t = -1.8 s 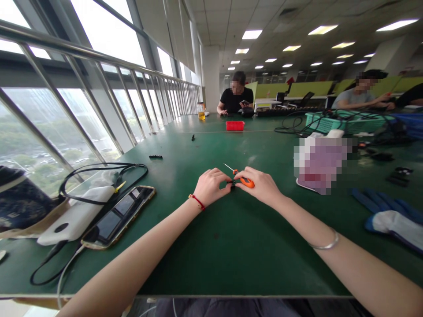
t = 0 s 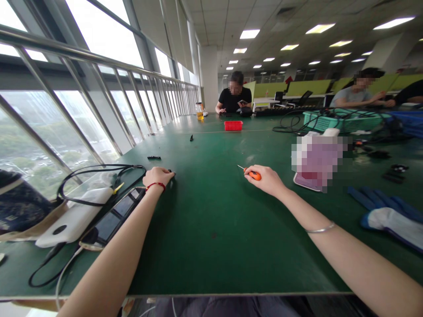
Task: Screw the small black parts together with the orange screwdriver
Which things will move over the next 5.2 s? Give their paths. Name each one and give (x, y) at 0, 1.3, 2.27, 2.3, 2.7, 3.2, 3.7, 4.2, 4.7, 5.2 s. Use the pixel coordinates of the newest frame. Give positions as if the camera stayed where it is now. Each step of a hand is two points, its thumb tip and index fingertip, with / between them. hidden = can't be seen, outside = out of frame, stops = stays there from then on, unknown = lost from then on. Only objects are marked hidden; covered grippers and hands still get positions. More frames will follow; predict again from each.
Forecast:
orange and black screwdriver: (250, 173) (250, 173) (255, 162) (255, 162) (252, 169) (252, 169) (253, 170) (254, 173) (253, 173) (251, 174)
small black plastic part assembly: (170, 173) (168, 174) (225, 188) stops
left hand: (174, 173)/(170, 174) (169, 172)/(164, 172) (228, 191)/(229, 189) stops
right hand: (248, 177)/(246, 177) (247, 178)/(245, 178) (254, 160)/(257, 160) (254, 159)/(258, 160) (248, 162)/(256, 166) (249, 162)/(255, 166) (252, 163)/(255, 161) (253, 161)/(259, 171) (252, 164)/(257, 167) (248, 166)/(250, 163)

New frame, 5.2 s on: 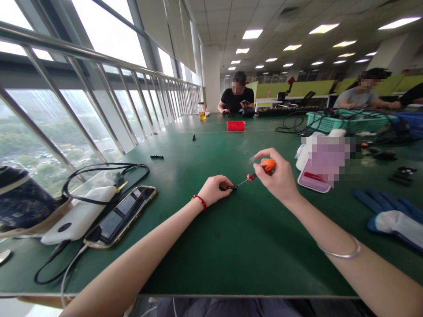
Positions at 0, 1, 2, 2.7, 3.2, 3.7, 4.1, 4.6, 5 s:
orange and black screwdriver: (256, 173) (254, 182) (254, 179) (251, 172) (256, 178) (251, 180) stops
right hand: (254, 166)/(256, 162) (250, 174)/(253, 163) (245, 173)/(249, 168) (247, 175)/(251, 159) (255, 172)/(257, 174) (248, 177)/(252, 182) (244, 177)/(248, 178) (244, 181)/(245, 169) (242, 181)/(243, 170)

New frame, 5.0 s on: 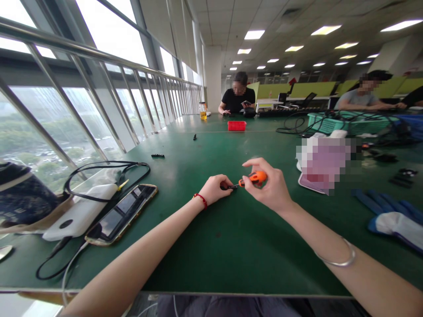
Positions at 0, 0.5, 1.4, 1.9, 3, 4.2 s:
right hand: (244, 180)/(245, 169) (243, 181)/(245, 164) (243, 181)/(245, 162) (245, 180)/(244, 180) (240, 184)/(238, 182) (240, 187)/(238, 185)

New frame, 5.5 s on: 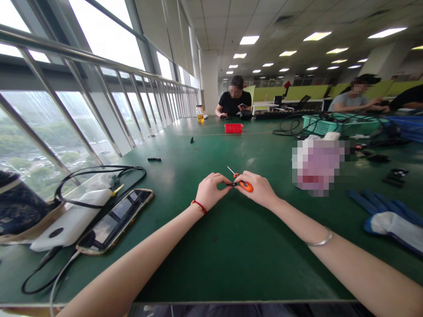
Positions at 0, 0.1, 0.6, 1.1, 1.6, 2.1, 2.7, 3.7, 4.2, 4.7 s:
orange and black screwdriver: (241, 180) (240, 181) (240, 182) (240, 184) (240, 183) (241, 183) (241, 181) (253, 178) (250, 176) (250, 176)
small black plastic part assembly: (232, 184) (232, 184) (233, 186) (233, 189) (233, 186) (232, 185) (232, 185) (225, 189) stops
right hand: (237, 187)/(235, 185) (237, 187)/(235, 185) (236, 188)/(235, 186) (237, 191)/(235, 188) (237, 190)/(235, 187) (237, 188)/(236, 186) (237, 188)/(235, 186) (252, 171)/(260, 180) (248, 176)/(252, 168) (246, 175)/(253, 161)

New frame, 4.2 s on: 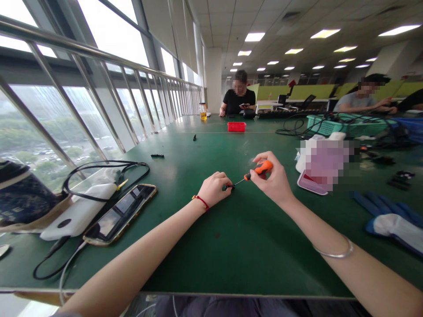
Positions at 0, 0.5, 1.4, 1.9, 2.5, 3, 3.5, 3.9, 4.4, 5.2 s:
orange and black screwdriver: (253, 173) (254, 174) (252, 180) (253, 177) (252, 174) (251, 170) (251, 170) (255, 177) (243, 181) (253, 174)
right hand: (251, 173)/(255, 166) (250, 172)/(256, 159) (244, 175)/(249, 163) (245, 173)/(251, 163) (246, 174)/(250, 163) (246, 174)/(252, 162) (246, 174)/(253, 161) (249, 173)/(251, 173) (238, 187)/(237, 183) (247, 178)/(246, 178)

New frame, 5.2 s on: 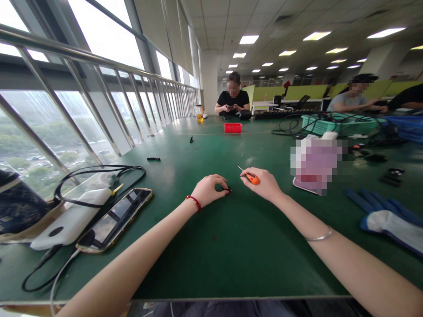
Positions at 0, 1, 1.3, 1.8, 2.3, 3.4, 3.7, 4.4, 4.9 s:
orange and black screwdriver: (249, 175) (248, 178) (247, 178) (247, 179) (247, 179) (252, 168) (254, 172) stops
small black plastic part assembly: (226, 189) (158, 176) (156, 176) (157, 176) (157, 177) (229, 190) (230, 191) (225, 189) (225, 189)
left hand: (227, 192)/(227, 192) (161, 174)/(158, 174) (155, 173)/(151, 173) (156, 174)/(152, 174) (157, 174)/(153, 174) (229, 191)/(232, 189) (230, 191)/(234, 189) (229, 192)/(229, 191) (228, 191)/(230, 191)
right hand: (243, 179)/(242, 179) (244, 183)/(242, 182) (244, 184)/(242, 183) (244, 185)/(241, 183) (243, 185)/(241, 183) (250, 164)/(252, 167) (251, 163)/(256, 170) stops

